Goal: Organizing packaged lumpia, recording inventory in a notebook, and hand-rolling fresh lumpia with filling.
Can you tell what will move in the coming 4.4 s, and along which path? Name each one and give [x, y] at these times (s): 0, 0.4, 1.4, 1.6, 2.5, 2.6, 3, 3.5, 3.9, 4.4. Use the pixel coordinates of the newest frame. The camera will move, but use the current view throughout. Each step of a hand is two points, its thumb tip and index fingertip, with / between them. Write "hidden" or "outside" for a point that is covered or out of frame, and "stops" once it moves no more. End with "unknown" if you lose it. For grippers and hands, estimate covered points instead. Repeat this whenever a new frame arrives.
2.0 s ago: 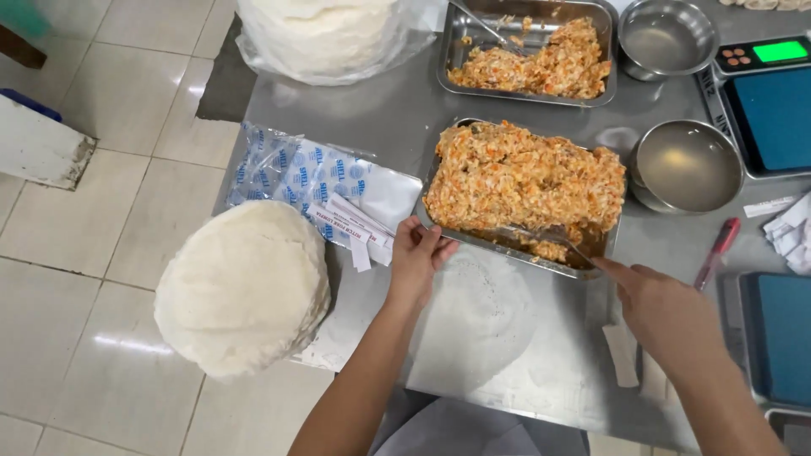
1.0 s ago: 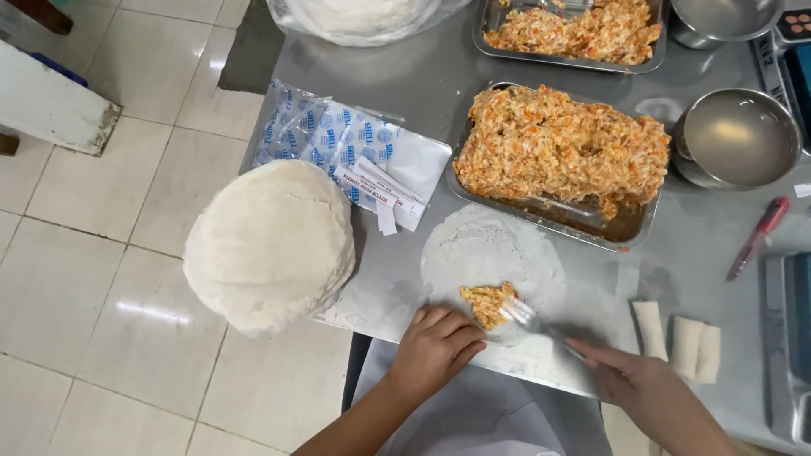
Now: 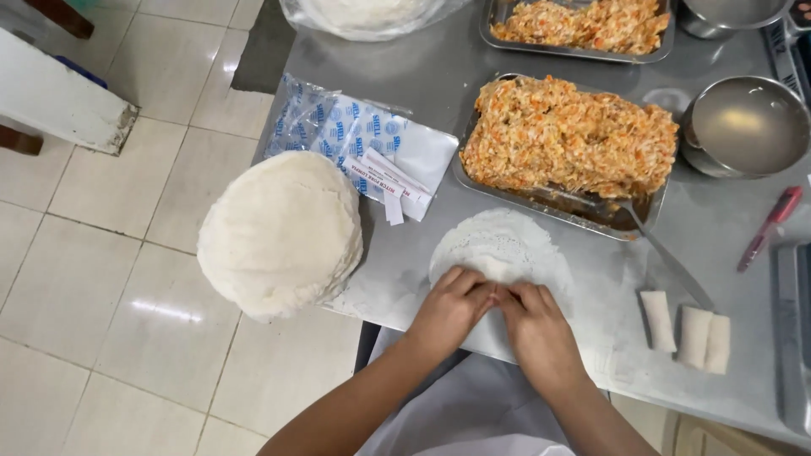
lumpia wrapper / roll: [501, 263] [498, 267] [510, 253] [511, 253] [503, 300] [503, 298] [504, 284] [509, 273] [510, 279] [643, 306]
left hand: [496, 296]/[493, 290] [454, 287]/[460, 280] [522, 304]/[532, 285] [491, 304]/[512, 291] [498, 337]/[496, 322] [495, 334]/[494, 321] [499, 300]/[493, 291] [497, 262]/[497, 257] [503, 289]/[512, 266] [512, 331]/[507, 335]
right hand: [507, 312]/[498, 293] [477, 303]/[467, 291] [513, 317]/[553, 249] [709, 174]/[741, 153] [506, 342]/[510, 328] [510, 336]/[508, 322] [503, 316]/[502, 296] [535, 275]/[531, 268] [517, 295]/[515, 266] [630, 322]/[660, 290]

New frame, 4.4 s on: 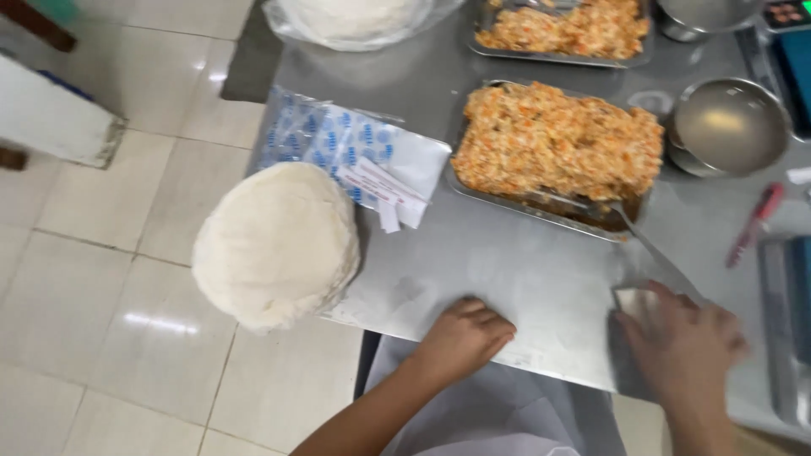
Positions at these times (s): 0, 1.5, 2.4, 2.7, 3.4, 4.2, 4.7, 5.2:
metal fork: [637, 236] [637, 236] [620, 220] [614, 209] [609, 202] [594, 193] [566, 246] [552, 307]
lumpia wrapper / roll: [636, 304] [662, 304] stops
lumpia wrapper / roll: hidden [534, 294] [512, 267] stops
left hand: [509, 334]/[504, 338] [546, 245]/[542, 215] [497, 271]/[498, 249] [476, 249]/[473, 227] [478, 216]/[448, 197] [490, 334]/[490, 313] [483, 326]/[489, 322] [497, 328]/[494, 327]
right hand: [624, 321]/[651, 288] [563, 402]/[559, 367] [660, 251]/[637, 220] [653, 242]/[630, 212] [657, 233]/[631, 208] [641, 240]/[616, 203] [624, 280]/[592, 256] [598, 335]/[575, 322]

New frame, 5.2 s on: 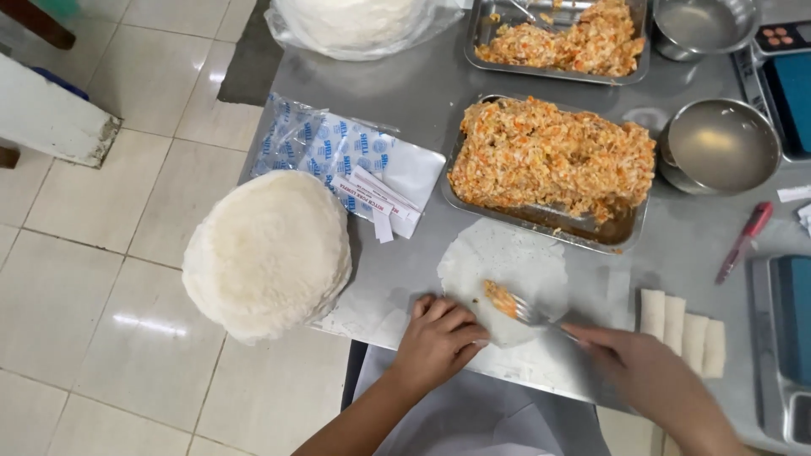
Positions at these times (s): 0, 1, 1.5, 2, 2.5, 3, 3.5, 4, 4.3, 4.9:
metal fork: [541, 320] [592, 248] [638, 223] [523, 319] [520, 277] [638, 271] stops
lumpia wrapper / roll: [502, 281] [502, 281] [502, 281] [502, 281] [502, 281] [509, 280] [498, 286] [512, 281] [516, 279] [511, 261]
left hand: [486, 341]/[484, 339] [475, 339]/[477, 338] [475, 336]/[477, 341] [476, 337]/[478, 338] [473, 349]/[475, 349] [490, 295]/[496, 278] [460, 307]/[459, 292] [483, 310]/[493, 311] [488, 317]/[518, 311] [484, 310]/[504, 302]
right hand: [586, 350]/[564, 336] [637, 315]/[614, 272] [728, 269]/[675, 237] [583, 352]/[548, 326] [576, 319]/[544, 281] [502, 316]/[498, 294] [503, 321]/[500, 306] [481, 315]/[489, 256] [544, 329]/[547, 316] [682, 198]/[700, 177]

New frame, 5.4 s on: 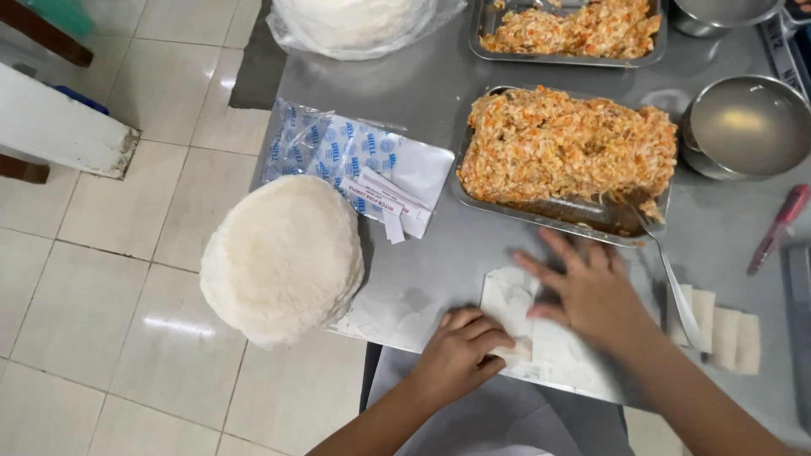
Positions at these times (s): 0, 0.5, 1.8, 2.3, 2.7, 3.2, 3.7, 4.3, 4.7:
lumpia wrapper / roll: [509, 312] [511, 301] [521, 286] [752, 329] [750, 330] stops
lumpia wrapper: hidden hidden hidden hidden [280, 254] [220, 265] [522, 301] [509, 301] [493, 307]
left hand: [498, 350]/[511, 342] [507, 337]/[505, 322] [514, 297]/[522, 272] [515, 336]/[516, 337] [354, 282]/[313, 246] [195, 295]/[200, 302] [542, 357]/[537, 359] [515, 317]/[515, 307] [498, 304]/[507, 295]
right hand: [525, 319]/[514, 257] [522, 340]/[517, 324] [534, 300]/[528, 279] [744, 343]/[768, 330] unknown

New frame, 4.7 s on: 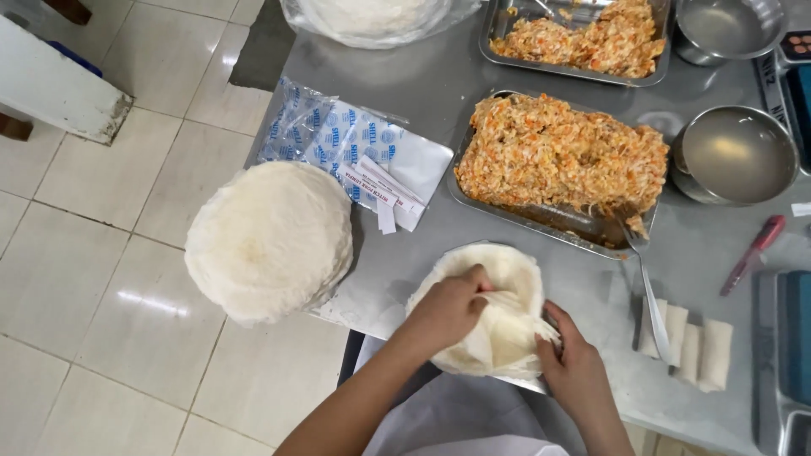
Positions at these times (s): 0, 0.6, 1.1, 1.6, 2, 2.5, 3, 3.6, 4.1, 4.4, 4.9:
lumpia wrapper: [479, 308] [496, 317] [496, 288] [489, 287] [486, 292] [478, 302] [504, 345] [234, 407] [519, 275] [511, 281] [516, 292]
lumpia wrapper: hidden [392, 295] [285, 241] [269, 241] [269, 241] [269, 241] [269, 241] hidden hidden hidden hidden
left hand: [484, 304]/[493, 296] [349, 263]/[348, 273] [253, 232]/[219, 205] [500, 325]/[493, 329] [481, 315]/[482, 309] [501, 298]/[496, 286] [330, 274]/[316, 307] [206, 404]/[217, 366] [499, 311]/[498, 271] [542, 347]/[530, 333] [508, 337]/[505, 330]
right hand: [542, 337]/[544, 311] [545, 303]/[552, 300] [572, 318]/[557, 299] [537, 352]/[541, 329] [545, 343]/[546, 342] [532, 308]/[537, 306] [563, 311]/[568, 310] [385, 248]/[383, 222] [584, 339]/[558, 325] [548, 340]/[555, 318] [542, 350]/[560, 344]

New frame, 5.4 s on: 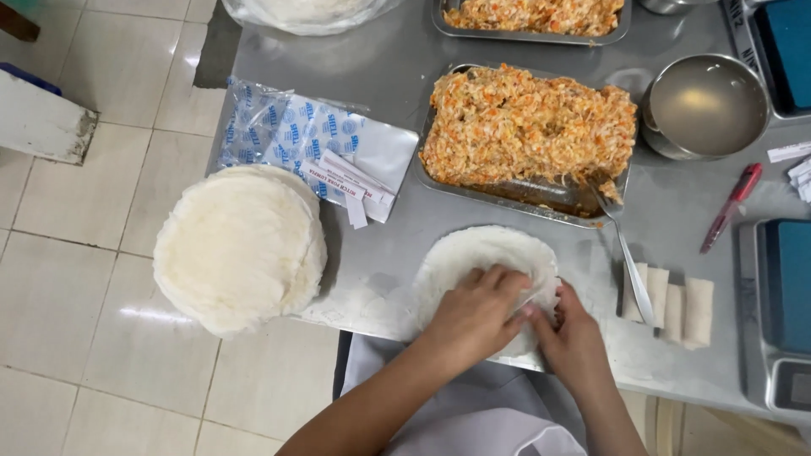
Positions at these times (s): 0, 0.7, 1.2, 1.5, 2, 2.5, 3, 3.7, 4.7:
metal fork: [625, 251] [625, 251] [625, 251] [625, 251] [617, 229] [661, 168] [605, 176] [539, 146] [529, 274]
lumpia wrapper: [488, 285] [476, 321] [462, 342] [453, 281] [466, 271] stops
lumpia wrapper: hidden hidden [368, 323] [256, 256] [237, 253] stops
left hand: [510, 310]/[517, 285] [482, 311]/[492, 285] [289, 286]/[302, 289] [201, 249]/[170, 229] [465, 290]/[475, 279] [463, 274]/[471, 253] [445, 270]/[454, 257] [446, 269]/[455, 257] [464, 336]/[463, 318]
right hand: [532, 312]/[539, 304] [529, 297]/[530, 277] [576, 283]/[569, 282] [542, 292]/[548, 279] [639, 275]/[644, 251] [688, 222]/[667, 200] [656, 246]/[633, 203] [602, 199]/[576, 165] [592, 318]/[555, 278]

